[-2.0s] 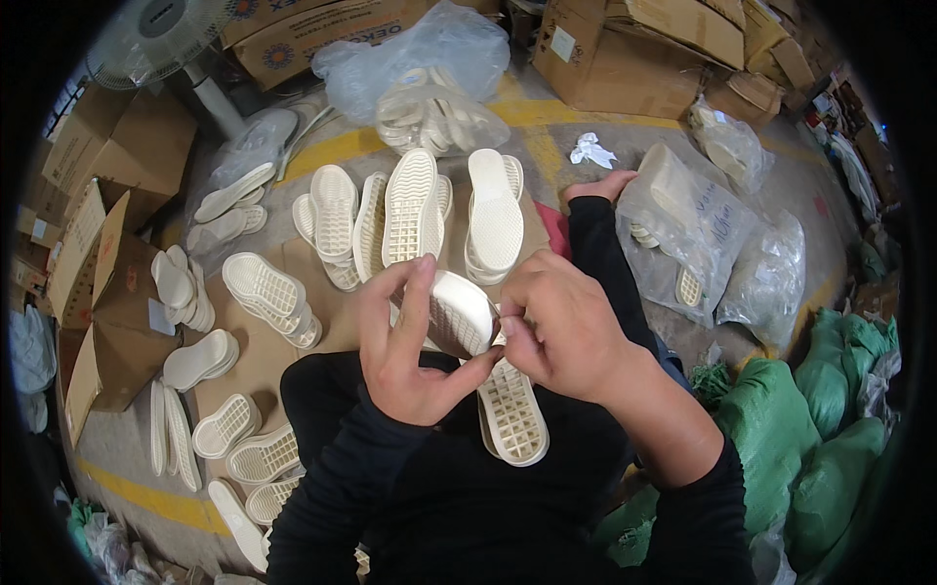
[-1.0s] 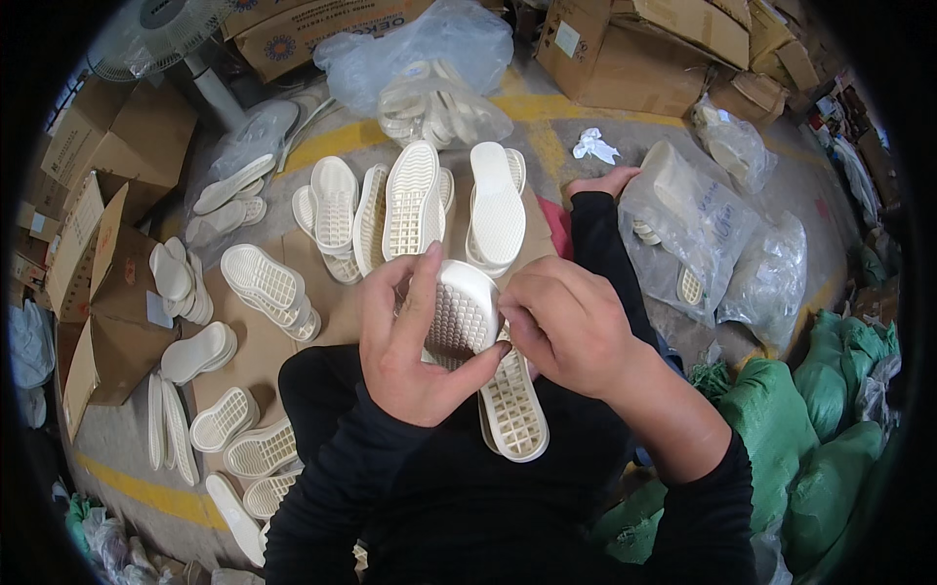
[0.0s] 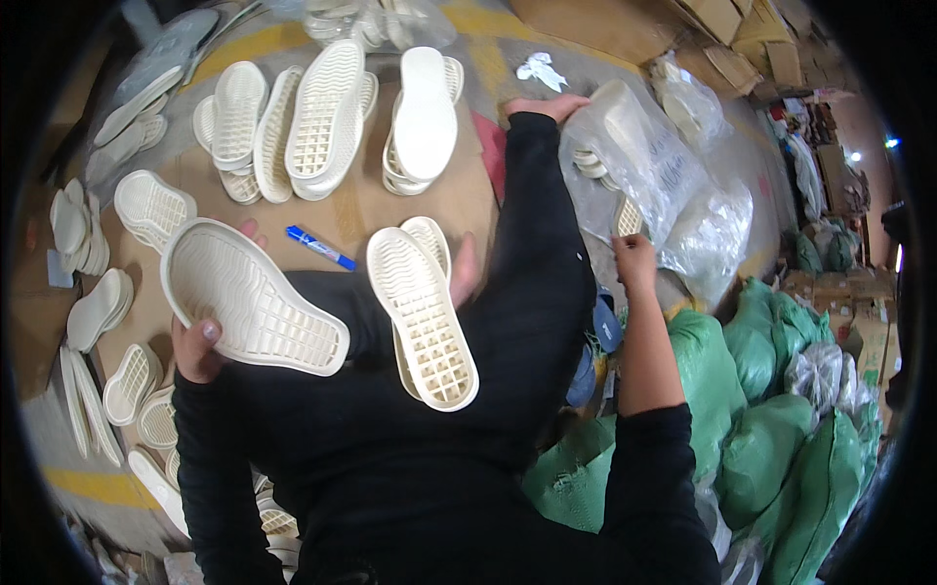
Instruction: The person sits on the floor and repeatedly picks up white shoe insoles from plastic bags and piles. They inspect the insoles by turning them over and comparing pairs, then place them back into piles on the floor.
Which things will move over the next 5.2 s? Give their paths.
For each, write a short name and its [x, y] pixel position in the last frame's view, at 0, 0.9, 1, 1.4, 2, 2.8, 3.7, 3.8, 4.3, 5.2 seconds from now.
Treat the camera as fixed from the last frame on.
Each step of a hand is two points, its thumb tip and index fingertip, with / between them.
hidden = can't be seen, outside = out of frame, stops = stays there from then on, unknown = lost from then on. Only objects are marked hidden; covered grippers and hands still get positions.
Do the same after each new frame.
white shoe sole: [252, 300] [289, 254] [291, 243] [321, 230] [104, 322] [91, 327] stops
white shoe sole: [420, 317] [496, 176] [477, 171] [358, 284] [117, 287] [90, 298] stops
white shoe sole: [97, 409] [97, 409] [97, 409] [97, 409] [97, 409] [94, 399] [80, 398] [78, 399] [74, 387] [77, 361]
white shoe sole: [75, 399] [75, 399] [75, 399] [75, 399] [75, 399] [75, 399] [75, 399] [75, 399] [65, 377] [76, 394]
left hand: [211, 325]/[216, 230] [262, 276]/[291, 243] [237, 264]/[288, 228] [319, 258]/[361, 245] [108, 294]/[107, 297] [115, 409]/[102, 402] [95, 391]/[87, 398] [94, 392]/[85, 400] [65, 387]/[55, 376] [93, 388]/[71, 386]
right hand: [608, 234]/[615, 243] [525, 226]/[518, 185] [516, 221]/[507, 177] [443, 262]/[406, 242] [427, 222]/[404, 199] [465, 223]/[455, 201] [495, 203]/[494, 194] [497, 203]/[498, 193] [502, 203]/[504, 195] [520, 201]/[509, 192]

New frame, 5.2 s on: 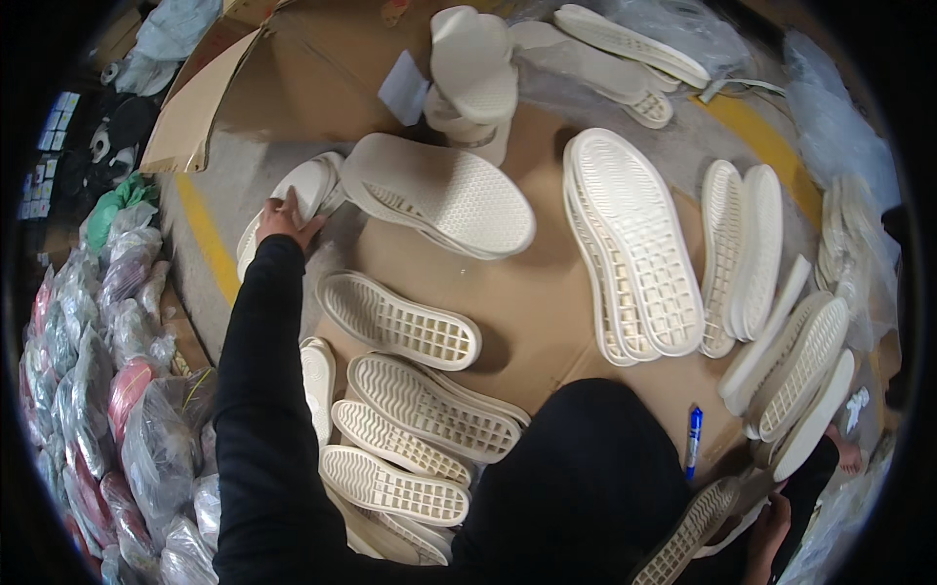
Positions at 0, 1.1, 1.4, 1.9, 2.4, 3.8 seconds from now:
white shoe sole: [767, 328] [767, 328] [767, 328] [767, 328] [773, 315] [819, 389]
white shoe sole: [290, 205] [291, 234] stops
left hand: [318, 220]/[290, 188] [617, 407]/[632, 381] [661, 467]/[666, 444] [671, 451]/[670, 425] [723, 335]/[712, 314] [771, 426]/[792, 368]
right hand: [769, 512]/[772, 499] [731, 526]/[735, 517] [735, 535]/[742, 529] [719, 568]/[746, 567] [736, 575]/[738, 574] [740, 574]/[740, 576]

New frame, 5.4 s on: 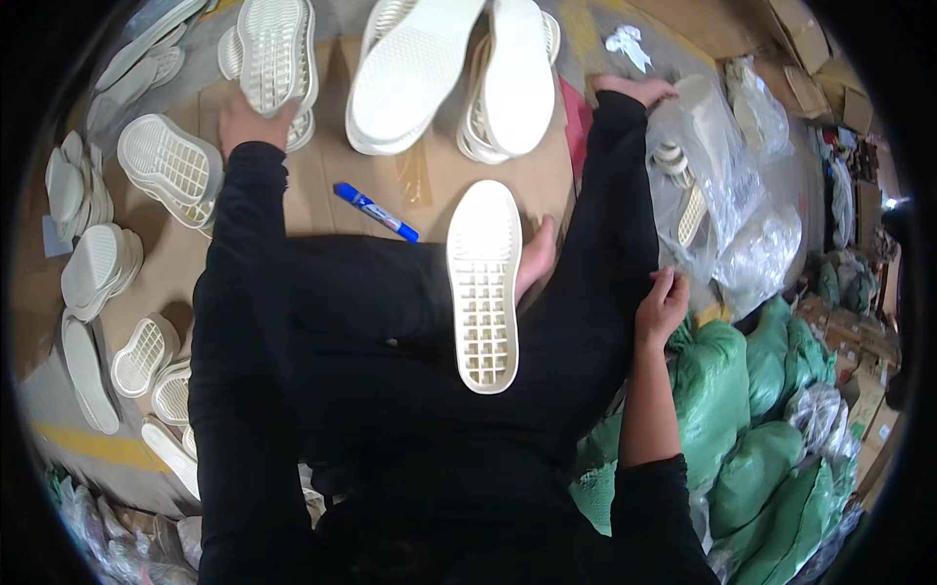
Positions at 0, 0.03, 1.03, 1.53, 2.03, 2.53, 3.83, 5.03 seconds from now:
white shoe sole: [485, 287] [485, 287] [501, 303] [315, 284] [257, 299] [269, 243] [457, 284] [485, 260]
white shoe sole: [168, 161] [168, 161] [168, 161] [168, 161] [178, 146] [471, 125] [556, 320] [603, 232]
left hand: [293, 97]/[234, 81] [288, 98]/[231, 82] [275, 310]/[281, 295] [305, 323]/[288, 281] [233, 331]/[222, 303] [238, 298]/[225, 228] [505, 277]/[509, 194] [509, 305]/[490, 267]
right hand: [669, 267]/[660, 275] [670, 268]/[662, 273] [533, 327]/[517, 281] [362, 250]/[365, 239] [221, 142]/[239, 118] [467, 225]/[472, 150] [525, 303]/[537, 218] [488, 262]/[468, 243]

